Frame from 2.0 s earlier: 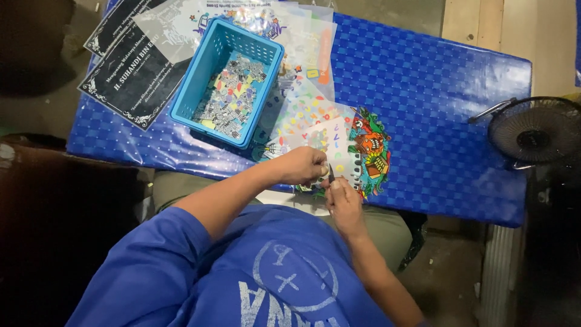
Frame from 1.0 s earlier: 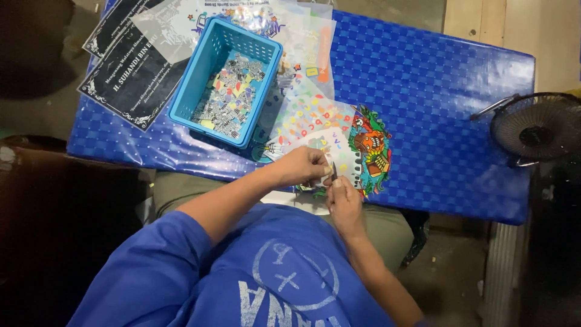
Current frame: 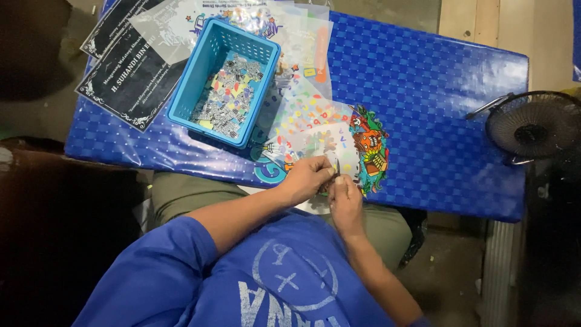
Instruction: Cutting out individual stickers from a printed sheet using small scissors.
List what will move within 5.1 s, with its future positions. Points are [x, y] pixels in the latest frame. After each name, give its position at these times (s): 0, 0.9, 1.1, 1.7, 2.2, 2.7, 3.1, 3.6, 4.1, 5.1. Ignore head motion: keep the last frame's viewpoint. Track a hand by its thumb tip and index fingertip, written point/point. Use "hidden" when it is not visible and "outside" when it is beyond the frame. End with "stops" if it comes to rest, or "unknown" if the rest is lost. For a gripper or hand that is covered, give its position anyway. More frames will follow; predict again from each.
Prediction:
small red-handled scissors: [339, 174] [339, 173] [339, 173] [337, 175] [334, 180] [335, 180] [335, 177] [335, 170] [353, 180] [355, 187]
left hand: [331, 171]/[330, 176] [332, 174]/[329, 178] [335, 174]/[331, 176] [334, 170]/[331, 174] [327, 176]/[326, 177] [326, 175]/[327, 176] [328, 171]/[328, 173] [321, 162]/[320, 165] [288, 138]/[288, 141] [299, 179]/[307, 168]
right hand: [341, 174]/[333, 195] [342, 175]/[333, 195] [342, 175]/[332, 195] [341, 177]/[332, 197] [338, 182]/[326, 193] [339, 181]/[333, 199] [340, 179]/[331, 191] [338, 171]/[330, 184] [356, 184]/[346, 182] [348, 183]/[344, 185]

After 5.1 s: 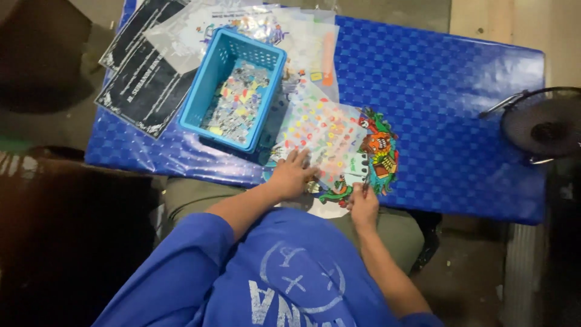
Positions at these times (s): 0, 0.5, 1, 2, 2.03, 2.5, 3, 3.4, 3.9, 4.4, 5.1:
small red-handled scissors: [365, 189] [341, 184] [345, 185] [354, 187] [353, 188] [345, 189] [349, 190] [373, 174] [363, 161] [367, 161] [390, 150]
small translucent sticker sheet with letters and numbers: [333, 156] [330, 153] [328, 154] [337, 157] [337, 158] [344, 155] [345, 150] [341, 158] [336, 165] [331, 162] [343, 167]
left hand: [307, 182]/[315, 171] [298, 194]/[317, 181] [301, 184]/[309, 164] [319, 179]/[317, 168] [320, 179]/[318, 167] [319, 180]/[318, 168] [317, 170]/[324, 154] [318, 165]/[328, 132] [322, 169]/[350, 154] [331, 163]/[315, 119] [337, 153]/[337, 135]
right hand: [357, 186]/[353, 188] [336, 188]/[335, 184] [326, 198]/[320, 183] [346, 187]/[342, 179] [345, 187]/[342, 178] [339, 184]/[333, 174] [345, 184]/[339, 174] [356, 170]/[356, 162] [347, 164]/[351, 142] [351, 159]/[349, 151] [369, 148]/[369, 141]

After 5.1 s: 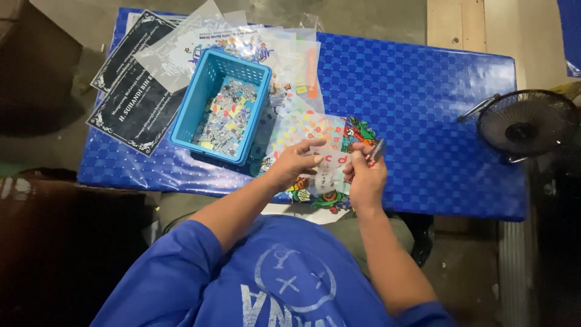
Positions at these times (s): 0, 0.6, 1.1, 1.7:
small red-handled scissors: [374, 154] [374, 153] [375, 161] [335, 177]
small translucent sticker sheet with letters and numbers: [330, 173] [328, 170] [324, 161] [317, 160]
left hand: [324, 159]/[323, 142] [329, 173]/[326, 163] [327, 149]/[323, 155] [315, 148]/[309, 159]
right hand: [354, 153]/[354, 146] [356, 153]/[356, 146] [369, 152]/[370, 135] [335, 174]/[326, 187]

